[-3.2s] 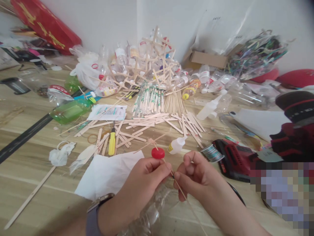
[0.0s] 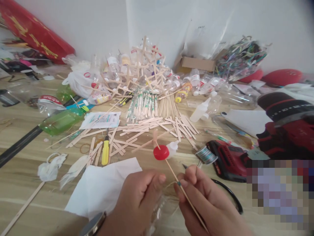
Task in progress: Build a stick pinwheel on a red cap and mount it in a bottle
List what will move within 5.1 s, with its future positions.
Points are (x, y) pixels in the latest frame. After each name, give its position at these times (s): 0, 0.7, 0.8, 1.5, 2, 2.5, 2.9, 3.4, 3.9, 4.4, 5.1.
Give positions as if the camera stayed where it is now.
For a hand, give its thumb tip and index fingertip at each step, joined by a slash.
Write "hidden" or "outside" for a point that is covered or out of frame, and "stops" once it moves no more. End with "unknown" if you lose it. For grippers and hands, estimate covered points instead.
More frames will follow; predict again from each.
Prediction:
wooden skewer with red cap and string: (177, 181) (165, 181) (166, 182) (167, 187) (167, 184) (172, 183) (170, 183) (170, 185) (174, 183) (177, 181) (178, 183)
left hand: (162, 174)/(154, 197) (159, 159)/(164, 172) (159, 159)/(165, 171) (162, 161)/(169, 174) (161, 162)/(167, 171) (160, 167)/(159, 184) (162, 163)/(152, 187) (162, 168)/(159, 185) (161, 166)/(151, 200) (148, 156)/(147, 176) (144, 154)/(144, 174)
right hand: (181, 174)/(189, 185) (166, 174)/(178, 183) (166, 173)/(179, 182) (165, 180)/(178, 181) (163, 178)/(177, 182) (171, 177)/(183, 179) (170, 180)/(182, 178) (169, 181)/(183, 183) (171, 177)/(186, 181) (174, 173)/(188, 178) (174, 172)/(189, 178)

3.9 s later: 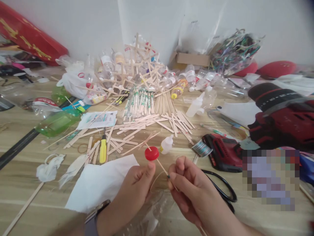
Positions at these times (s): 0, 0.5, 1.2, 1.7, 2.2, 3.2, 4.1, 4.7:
left hand: (156, 160)/(147, 192) (143, 152)/(143, 171) (139, 150)/(140, 169) (146, 153)/(145, 170) (155, 162)/(148, 183) (154, 160)/(143, 167) (156, 163)/(152, 191) (158, 164)/(160, 182)
right hand: (165, 169)/(179, 172) (167, 165)/(181, 169) (168, 164)/(183, 169) (169, 165)/(183, 169) (169, 163)/(182, 167) (162, 170)/(176, 173) (165, 166)/(179, 169) (165, 169)/(179, 172)

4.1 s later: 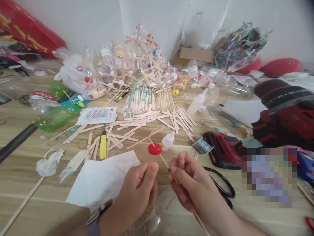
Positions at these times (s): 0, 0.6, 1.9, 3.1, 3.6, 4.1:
wooden skewer with red cap and string: (169, 170) (168, 171) (167, 172) (164, 174) stops
left hand: (157, 160)/(153, 187) (159, 161)/(160, 179) (162, 164)/(164, 175) (168, 167)/(168, 170) (166, 168)/(164, 174) (163, 161)/(161, 176)
right hand: (166, 163)/(180, 166) (166, 166)/(180, 169) (165, 167)/(181, 169) (162, 167)/(177, 170) stops

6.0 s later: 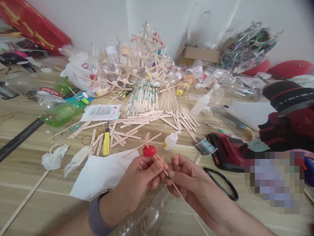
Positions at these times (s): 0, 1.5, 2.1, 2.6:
wooden skewer with red cap and string: (167, 174) (169, 179) stops
left hand: (168, 160)/(166, 172) (166, 164)/(166, 178) (165, 165)/(165, 180) (165, 165)/(164, 180)
right hand: (166, 171)/(176, 170) (168, 178)/(175, 173) stops

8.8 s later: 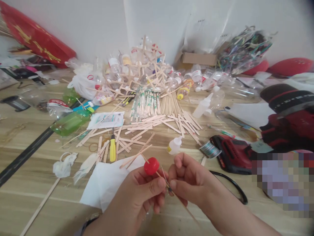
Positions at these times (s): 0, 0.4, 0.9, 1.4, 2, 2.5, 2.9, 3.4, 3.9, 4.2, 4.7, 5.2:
wooden skewer with red cap and string: (168, 186) (165, 189) (163, 187) (163, 188) (164, 191) (164, 194) (165, 195) (165, 195) (165, 195) (164, 195) (165, 195) (164, 192)
left hand: (172, 178)/(165, 182) (170, 182)/(163, 190) (168, 186)/(162, 189) (164, 183)/(162, 189) (171, 188)/(162, 196) (171, 190)/(161, 198) (171, 189)/(161, 198) (170, 191)/(165, 199) (171, 191)/(163, 200) (171, 191)/(162, 200) (171, 191)/(163, 199) (169, 189)/(160, 198)
right hand: (163, 181)/(176, 172) (163, 184)/(175, 172) (161, 183)/(173, 175) (165, 178)/(172, 176) (164, 186)/(175, 180) (165, 192)/(175, 180) (165, 195)/(176, 180) (166, 196)/(175, 180) (164, 196)/(175, 179) (166, 199)/(174, 180) (167, 196)/(175, 180) (163, 188)/(173, 180)

